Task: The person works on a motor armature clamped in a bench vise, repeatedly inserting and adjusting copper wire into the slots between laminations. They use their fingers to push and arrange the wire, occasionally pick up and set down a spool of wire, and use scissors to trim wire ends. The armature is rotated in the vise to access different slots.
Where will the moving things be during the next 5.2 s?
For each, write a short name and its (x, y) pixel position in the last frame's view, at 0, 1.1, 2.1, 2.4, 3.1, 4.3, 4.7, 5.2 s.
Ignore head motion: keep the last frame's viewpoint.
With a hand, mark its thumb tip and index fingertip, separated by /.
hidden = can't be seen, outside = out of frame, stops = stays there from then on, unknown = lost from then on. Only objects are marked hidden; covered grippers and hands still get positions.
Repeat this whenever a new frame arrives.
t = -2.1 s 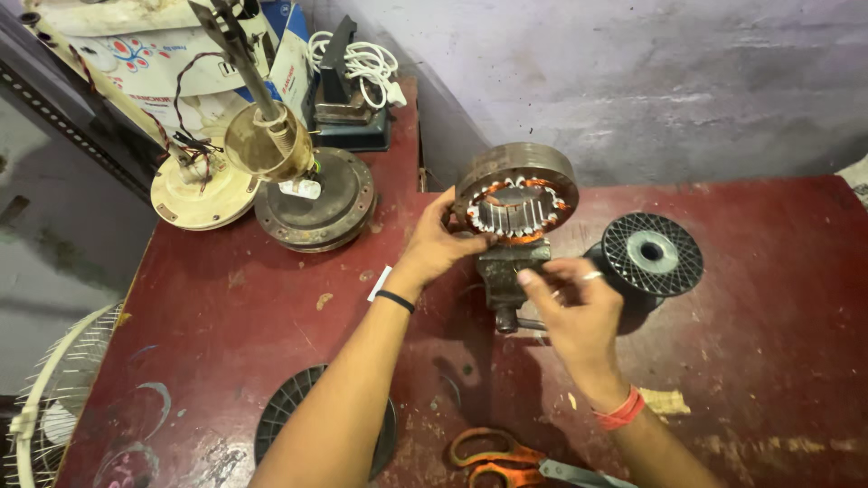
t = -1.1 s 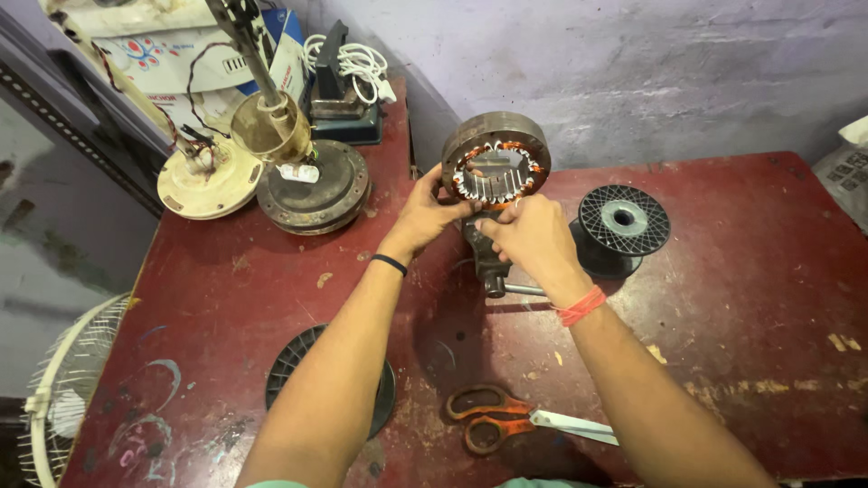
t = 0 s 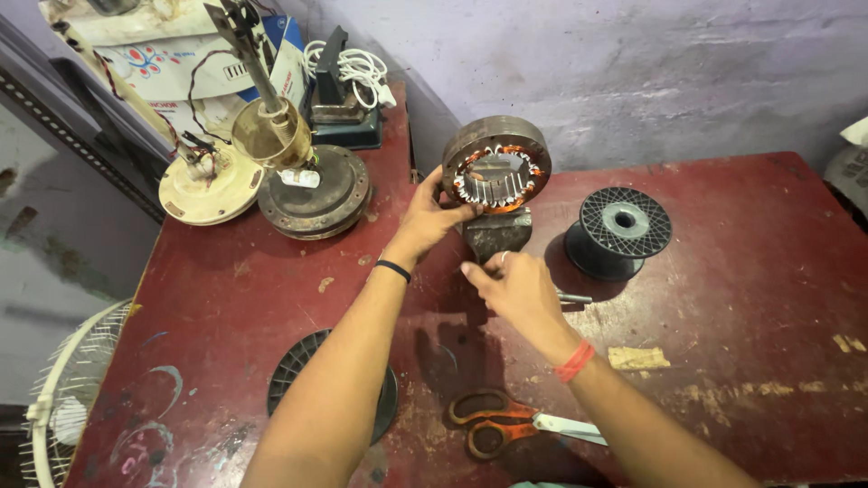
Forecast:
thin copper wire strand: (465, 266) (473, 300) (489, 209) (487, 206) (490, 204) hidden hidden hidden
left hand: (479, 210)/(466, 163) (459, 213)/(466, 205) (475, 211)/(471, 210) (473, 209)/(452, 218) (483, 202)/(445, 167) (465, 203)/(476, 175) (478, 209)/(474, 167) (476, 207)/(469, 164)
right hand: (467, 268)/(485, 287) (472, 317)/(478, 330) (505, 197)/(506, 185) (502, 192)/(508, 174) (502, 193)/(508, 171) (483, 214)/(485, 187) (475, 216)/(481, 201) (484, 197)/(489, 184)

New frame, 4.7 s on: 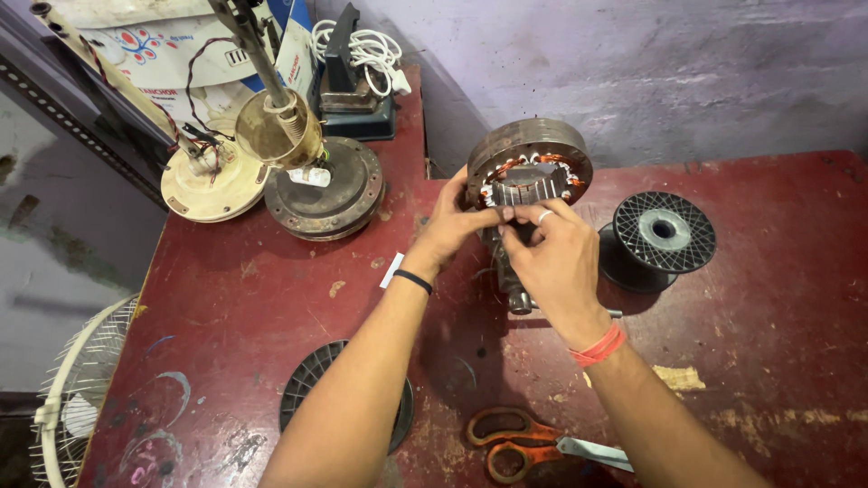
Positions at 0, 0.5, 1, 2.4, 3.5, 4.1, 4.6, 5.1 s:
right hand: (505, 229)/(512, 212) (515, 208)/(521, 194) (521, 196)/(514, 174) (528, 237)/(531, 217) (514, 238)/(515, 222) (572, 208)/(630, 119) (523, 216)/(529, 174) (522, 215)/(530, 168)

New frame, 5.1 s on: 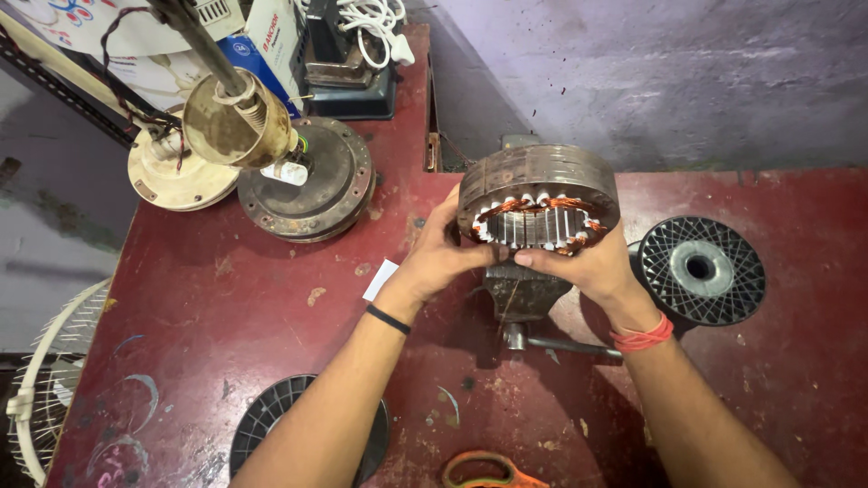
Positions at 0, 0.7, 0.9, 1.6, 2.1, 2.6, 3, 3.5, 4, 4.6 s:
thin copper wire strand: (509, 301) (509, 301) (509, 301) (509, 301) (509, 279) (511, 275) (502, 273) (507, 263) (500, 262) (488, 278)
left hand: (501, 257)/(499, 189) (503, 257)/(500, 191) (503, 256)/(499, 188) (504, 272)/(455, 232) (533, 286)/(529, 319) (535, 279)/(534, 306) (527, 281)/(528, 311) (535, 273)/(529, 300) (526, 273)/(522, 297) (513, 289)/(509, 312)
right hand: (520, 259)/(537, 199) (522, 260)/(538, 203) (521, 256)/(538, 203) (542, 177)/(518, 171) (528, 173)/(515, 172) (563, 178)/(532, 184) (547, 188)/(528, 184) (547, 206)/(517, 194) (546, 207)/(522, 196) (542, 214)/(514, 195)

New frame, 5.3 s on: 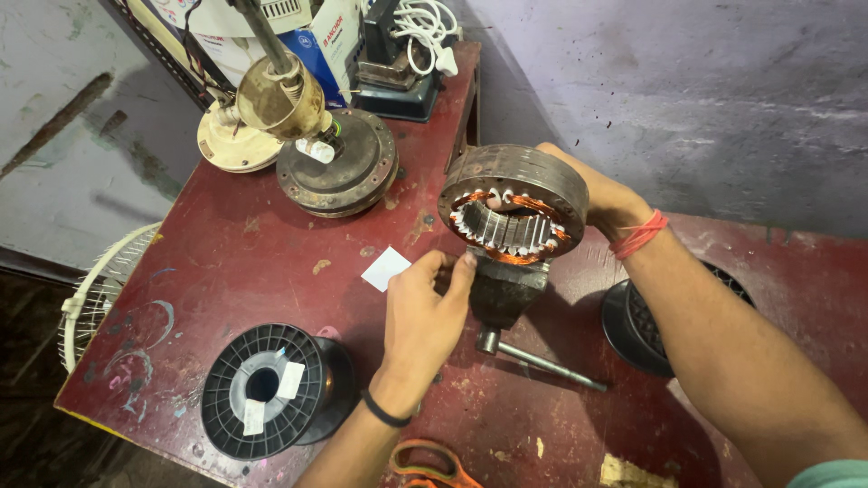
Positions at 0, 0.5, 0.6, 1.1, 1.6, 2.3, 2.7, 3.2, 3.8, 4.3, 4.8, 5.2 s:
thin copper wire strand: (467, 253) (464, 239) (464, 238) (477, 237) (474, 236) (474, 238) (474, 235) (474, 238) hidden hidden hidden hidden
left hand: (470, 255)/(462, 277) (469, 237)/(462, 261) (468, 237)/(461, 261) (482, 238)/(466, 262) (478, 232)/(470, 252) (479, 235)/(467, 261) (478, 233)/(468, 259) (479, 239)/(455, 260) (483, 262)/(476, 179) (480, 268)/(482, 189) (479, 260)/(481, 190) (479, 257)/(477, 183)
right hand: (513, 217)/(492, 201) (511, 209)/(490, 195) (507, 211)/(486, 196) (514, 200)/(495, 193) (504, 216)/(482, 198) (517, 228)/(487, 198) (504, 213)/(472, 186) (498, 220)/(480, 196) (594, 226)/(543, 160) (489, 272)/(502, 227) (494, 264)/(509, 215) (489, 260)/(502, 222)

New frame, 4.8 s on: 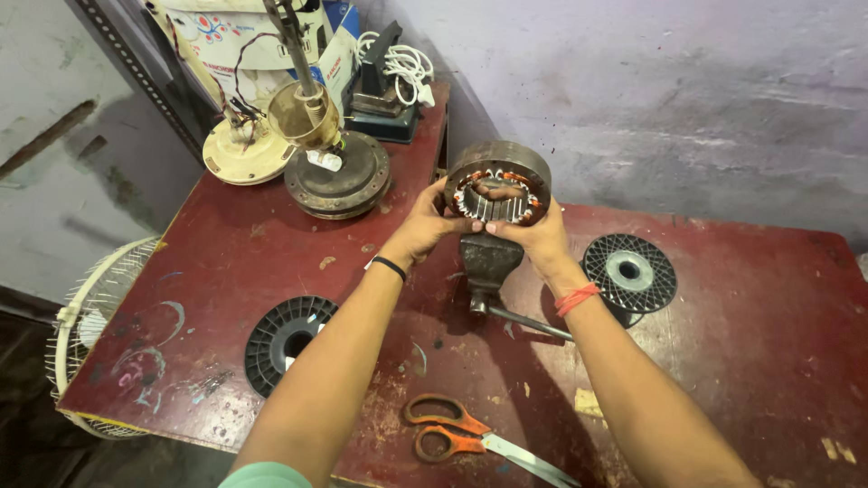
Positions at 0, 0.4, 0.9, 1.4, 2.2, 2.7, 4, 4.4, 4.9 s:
thin copper wire strand: hidden hidden hidden hidden (443, 260) (447, 313) (455, 280) (481, 312) (449, 290)
left hand: (478, 231)/(475, 182) (477, 230)/(471, 178) (477, 232)/(482, 190) (478, 237)/(482, 187) (478, 228)/(484, 190) (478, 239)/(484, 204) (471, 246)/(476, 195) (448, 341)/(439, 318) (426, 346)/(424, 352)
right hand: (492, 229)/(501, 193) (487, 228)/(495, 199) (486, 230)/(497, 196) (490, 230)/(504, 195) (448, 269)/(456, 286) (455, 318)/(463, 327) (511, 341)/(517, 324) (498, 311)/(493, 310) (462, 279)/(456, 291)

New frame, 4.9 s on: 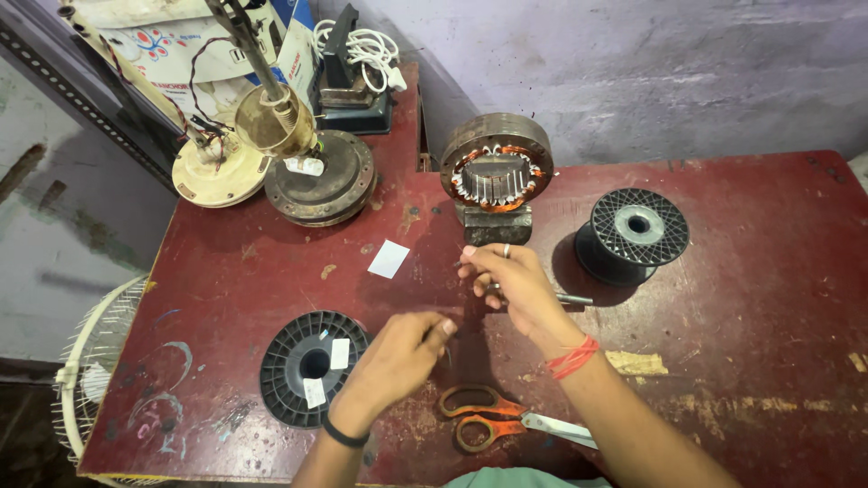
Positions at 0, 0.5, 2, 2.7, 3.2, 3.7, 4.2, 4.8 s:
black spool of copper wire with white labels: (319, 367) (319, 367) (327, 366) (271, 297) (325, 225) (339, 225) (241, 273) (284, 355)
left hand: (450, 327)/(449, 333) (465, 265)/(492, 231) (356, 436)/(326, 293) (161, 292)/(244, 258) (267, 243)/(257, 220) (312, 233)/(264, 194) (260, 299)/(183, 225) (327, 378)/(263, 291)
right hand: (472, 252)/(467, 265) (473, 277)/(467, 283) (424, 366)/(419, 316) (433, 354)/(419, 363) (378, 322)/(404, 210) (385, 309)/(381, 323) (542, 376)/(547, 383) (582, 314)/(557, 279)

